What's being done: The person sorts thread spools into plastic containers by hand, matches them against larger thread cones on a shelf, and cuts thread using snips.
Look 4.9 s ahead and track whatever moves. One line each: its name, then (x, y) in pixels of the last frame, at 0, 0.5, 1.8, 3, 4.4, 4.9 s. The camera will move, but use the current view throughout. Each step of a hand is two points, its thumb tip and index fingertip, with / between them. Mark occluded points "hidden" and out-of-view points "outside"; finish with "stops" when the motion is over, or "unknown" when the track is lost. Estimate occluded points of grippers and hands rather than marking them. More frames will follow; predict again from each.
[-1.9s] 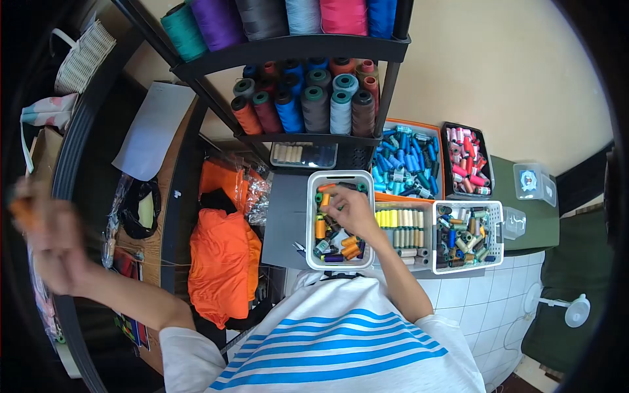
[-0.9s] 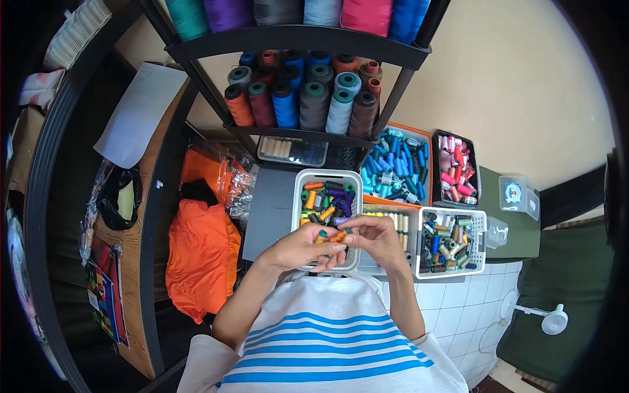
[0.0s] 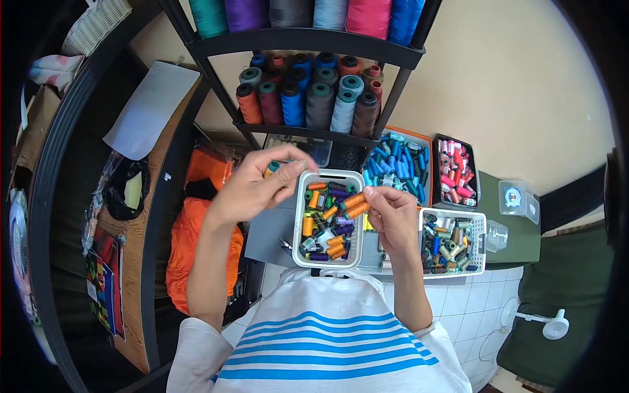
bunch of slim orange thread spools: (356, 205) (558, 219) (220, 112) (338, 161) (313, 128) (278, 109)
blue thread snips: (286, 246) (286, 246) (286, 246) (359, 247) (360, 185) (271, 161)
left hand: (301, 170)/(310, 173) (165, 187)/(168, 181) (221, 144)/(225, 104) (339, 182)/(336, 183) (313, 147)/(293, 141) (253, 129)/(247, 123)
right hand: (367, 189)/(362, 196) (565, 226)/(558, 221) (312, 181)/(311, 184) (359, 229)/(354, 223) (320, 196)/(335, 169) (239, 162)/(239, 172)

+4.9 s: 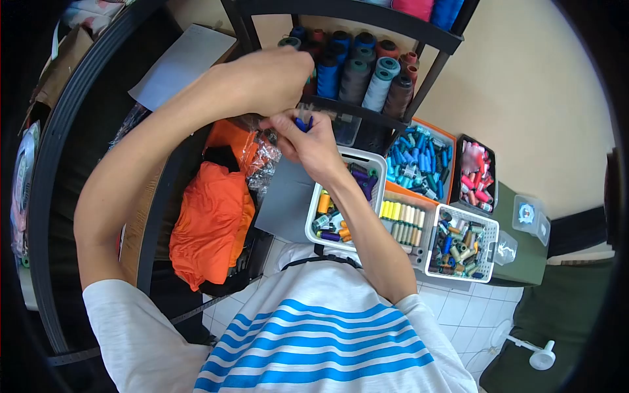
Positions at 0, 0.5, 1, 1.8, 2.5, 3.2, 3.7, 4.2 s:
bunch of slim orange thread spools: (318, 71) (285, 50) (254, 32) hidden hidden hidden hidden hidden
blue thread snips: (303, 122) (309, 142) (347, 159) (398, 108) (372, 103) (320, 112) (309, 109) (297, 104)
left hand: (289, 89)/(284, 82) (252, 65)/(253, 55) (242, 36)/(237, 29) (370, 81)/(349, 77) (352, 89)/(343, 79) (319, 80)/(313, 79) (312, 74)/(292, 79) (306, 73)/(297, 78)
right hand: (271, 118)/(268, 129) (287, 137)/(302, 159) (342, 170)/(346, 162) (368, 117)/(378, 111) (353, 95)/(362, 100) (322, 109)/(326, 104) (314, 107)/(324, 103) (304, 98)/(314, 98)

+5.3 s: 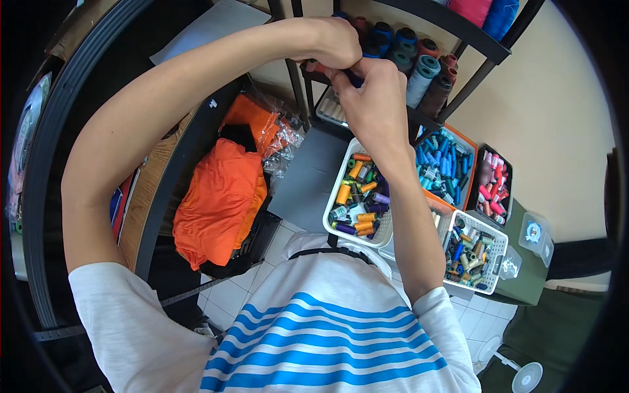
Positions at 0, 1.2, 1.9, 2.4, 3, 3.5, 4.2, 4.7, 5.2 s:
bunch of slim orange thread spools: hidden hidden hidden (277, 168) (331, 243) (386, 262) (401, 267) (394, 261) (392, 259)
blue thread snips: (352, 77) (334, 86) hidden hidden (312, 194) stops
left hand: (337, 61)/(328, 67) (315, 69)/(309, 70) (291, 38)/(283, 34) (273, 140)/(284, 158) (334, 205)/(359, 232) (386, 226)/(402, 252) (394, 236)/(413, 254) (396, 230)/(408, 252) (393, 226)/(409, 249)
right hand: (335, 71)/(339, 71) (321, 85)/(331, 82) (333, 120)/(334, 126) (301, 193)/(300, 190) (328, 259)/(336, 233) (380, 280)/(389, 255) (399, 284)/(400, 265) (386, 278)/(393, 256) (385, 272)/(395, 247)

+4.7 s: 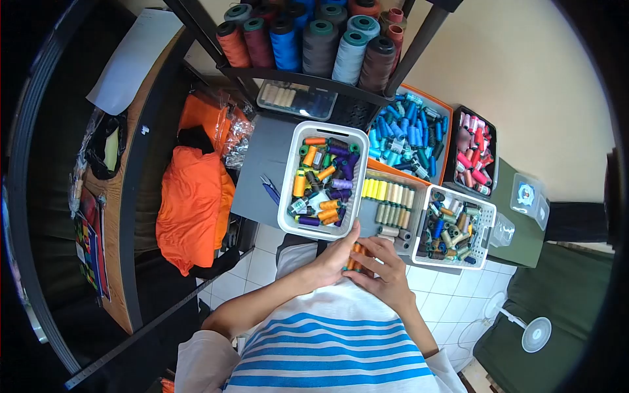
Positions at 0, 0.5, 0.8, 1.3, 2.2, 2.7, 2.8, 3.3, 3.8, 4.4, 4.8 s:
bunch of slim orange thread spools: (357, 257) (352, 257) (358, 256) (382, 229) (347, 224) (325, 220) (309, 225) (259, 207) (248, 188) (240, 173) (247, 204)
left hand: (356, 222)/(376, 242) (351, 221)/(374, 240) (357, 224)/(379, 245) (369, 206)/(385, 225) (327, 203)/(321, 195) (314, 194)/(335, 206) (303, 193)/(323, 203) (267, 181)/(267, 197) (276, 194)/(274, 177) (252, 176)/(243, 175) (254, 216)/(243, 201)
right hand: (348, 277)/(350, 255) (346, 271)/(352, 246) (350, 272)/(356, 245) (371, 251)/(372, 234) (371, 231)/(372, 215) (323, 246)/(314, 222) (314, 242)/(303, 221) (298, 162)/(300, 151) (243, 204)/(237, 195) (311, 193)/(309, 181) (322, 196)/(327, 196)

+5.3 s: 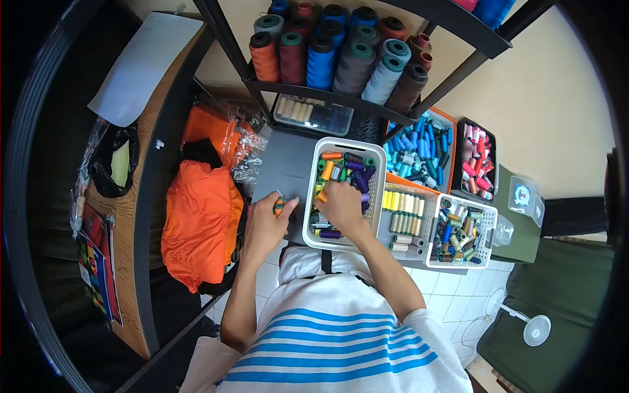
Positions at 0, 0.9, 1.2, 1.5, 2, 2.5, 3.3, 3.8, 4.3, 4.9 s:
bunch of slim orange thread spools: (279, 206) (251, 209) (239, 210) (210, 206) (313, 195) (288, 168) (300, 222) (258, 209) (280, 231) (336, 276)
thick yellow-orange thread spool: (322, 196) (365, 202) (372, 205) (370, 207) (341, 192) (309, 157) (314, 218) (280, 195) (313, 218) (362, 275)
left hand: (295, 205)/(285, 211) (313, 238)/(304, 220) (243, 216)/(242, 167) (234, 184)/(247, 176) (338, 190)/(341, 186) (316, 166)/(320, 179) (308, 234)/(299, 217) (289, 221)/(276, 213) (310, 239)/(306, 216) (359, 292)/(334, 280)
right hand: (317, 199)/(329, 196) (369, 199)/(365, 197) (368, 199)/(372, 198) (367, 197)/(366, 201) (340, 188)/(340, 181) (337, 199)/(329, 201) (397, 203)/(393, 197) (356, 276)/(350, 271) (350, 278)/(337, 269) (378, 277)/(371, 268)

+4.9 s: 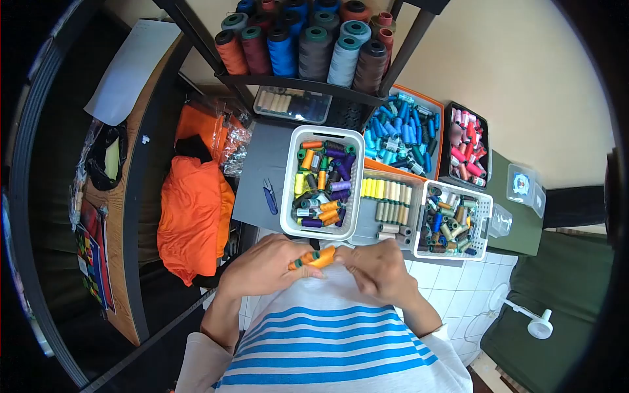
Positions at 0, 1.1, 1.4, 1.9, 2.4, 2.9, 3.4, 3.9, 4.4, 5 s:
bunch of slim orange thread spools: (302, 260) (358, 242) (299, 222) (277, 216) hidden hidden hidden (316, 202) (294, 202) (303, 247)
thick yellow-orange thread spool: (322, 257) (379, 227) (364, 211) stops
mustard yellow thread spool: hidden hidden hidden hidden hidden hidden hidden (367, 192) (384, 199) (316, 241)
left hand: (325, 278)/(302, 265) (367, 250)/(364, 230) (319, 220)/(315, 223) (294, 212)/(289, 214) (326, 209)/(325, 207) (325, 213)/(327, 204) (326, 213)/(323, 208) (328, 206)/(326, 199) (295, 177)/(319, 181) (308, 224)/(331, 227)
right hand: (346, 263)/(337, 252) (375, 235)/(378, 223) (359, 217)/(366, 215) (360, 211)/(361, 207) (370, 219)/(373, 212) (360, 212)/(362, 204) (360, 198)/(364, 179) (361, 196)/(367, 184) (388, 196)/(388, 185) (318, 252)/(317, 229)

